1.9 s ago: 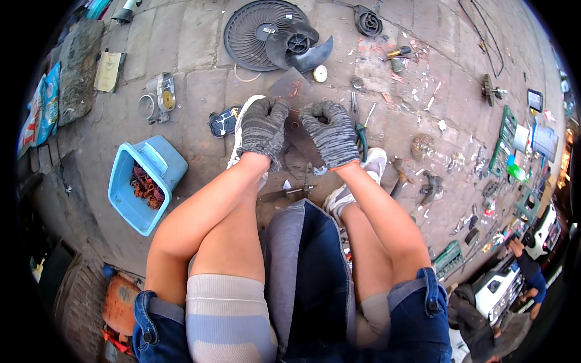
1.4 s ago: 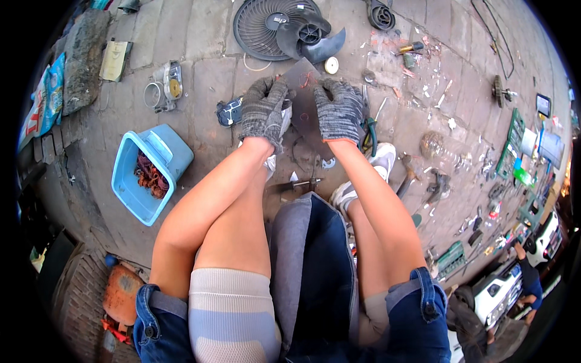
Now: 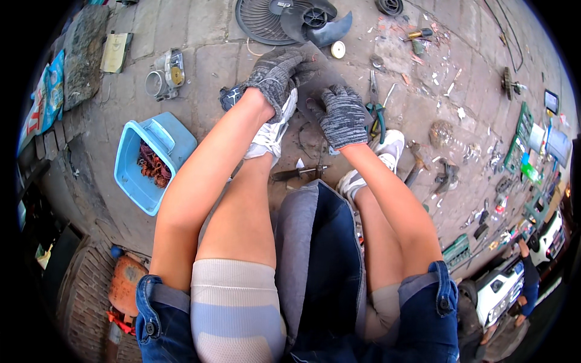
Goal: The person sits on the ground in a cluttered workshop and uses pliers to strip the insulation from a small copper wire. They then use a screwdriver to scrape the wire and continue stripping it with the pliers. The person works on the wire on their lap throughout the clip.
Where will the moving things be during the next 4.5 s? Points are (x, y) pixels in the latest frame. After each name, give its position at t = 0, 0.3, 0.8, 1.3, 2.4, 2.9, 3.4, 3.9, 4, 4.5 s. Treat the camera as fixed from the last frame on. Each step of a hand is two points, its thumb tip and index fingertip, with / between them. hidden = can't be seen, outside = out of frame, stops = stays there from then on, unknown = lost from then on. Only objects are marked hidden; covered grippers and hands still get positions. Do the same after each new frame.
small bundle of copper wire: hidden hidden (330, 90) (383, 142) (364, 182) (369, 180) (365, 172) (369, 164) (368, 164) (365, 161)
left hand: (300, 54)/(305, 52) (297, 69)/(300, 66) (324, 105)/(324, 94) (379, 152)/(382, 139) (362, 184)/(359, 179) (359, 180)/(360, 178) (356, 182)/(360, 170) (359, 172)/(362, 161) (358, 169)/(359, 160) (358, 164)/(353, 161)
right hand: (313, 102)/(324, 96) (316, 103)/(320, 96) (339, 107)/(344, 104) (385, 177)/(394, 159) (375, 197)/(383, 184) (378, 191)/(387, 176) (404, 187)/(398, 171) (392, 170)/(387, 158) (390, 171)/(387, 159) (386, 168)/(375, 155)

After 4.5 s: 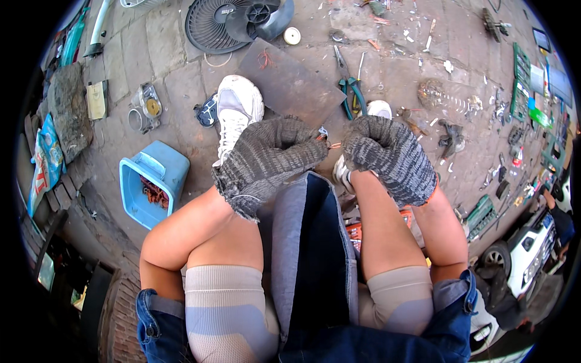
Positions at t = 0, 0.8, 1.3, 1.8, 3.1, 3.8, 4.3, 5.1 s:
small bundle of copper wire: (330, 143) (332, 132) (320, 108) (311, 93) (303, 94) (296, 98) (307, 90) (326, 92)
left hand: (319, 149)/(318, 147) (324, 143)/(323, 131) (299, 94)/(300, 97) (291, 104)/(290, 100) (279, 111)/(288, 104) (294, 124)/(297, 126) (288, 118)/(289, 110) (292, 102)/(294, 96)
right hand: (355, 146)/(343, 134) (353, 135)/(348, 125) (319, 110)/(319, 107) (322, 92)/(316, 90) (317, 92)/(312, 91) (308, 94)/(301, 93) (323, 89)/(316, 87) (339, 90)/(332, 91)

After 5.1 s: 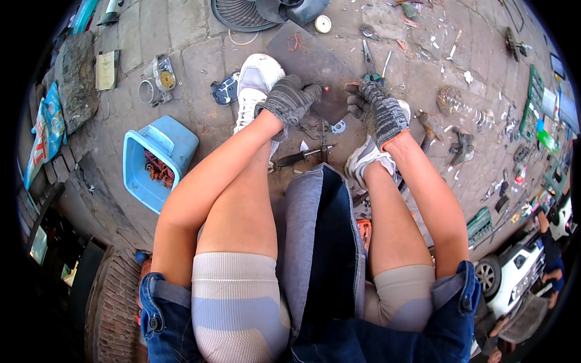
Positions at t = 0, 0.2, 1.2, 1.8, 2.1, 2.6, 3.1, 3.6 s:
small bundle of copper wire: (351, 84) (347, 85) hidden (371, 148) (364, 149) (345, 129) hidden hidden
left hand: (316, 90)/(317, 84) (315, 85)/(320, 84) (338, 149)/(350, 129) (349, 155)/(355, 135) (339, 153)/(345, 140) (327, 139)/(329, 125) (331, 175)/(344, 157) (202, 334)/(196, 335)
right hand: (364, 85)/(357, 85) (360, 85)/(352, 85) (372, 139)/(365, 131) (386, 156)/(376, 138) (390, 146)/(370, 144) (410, 125)/(405, 107) (355, 173)/(363, 167) (423, 337)/(451, 314)

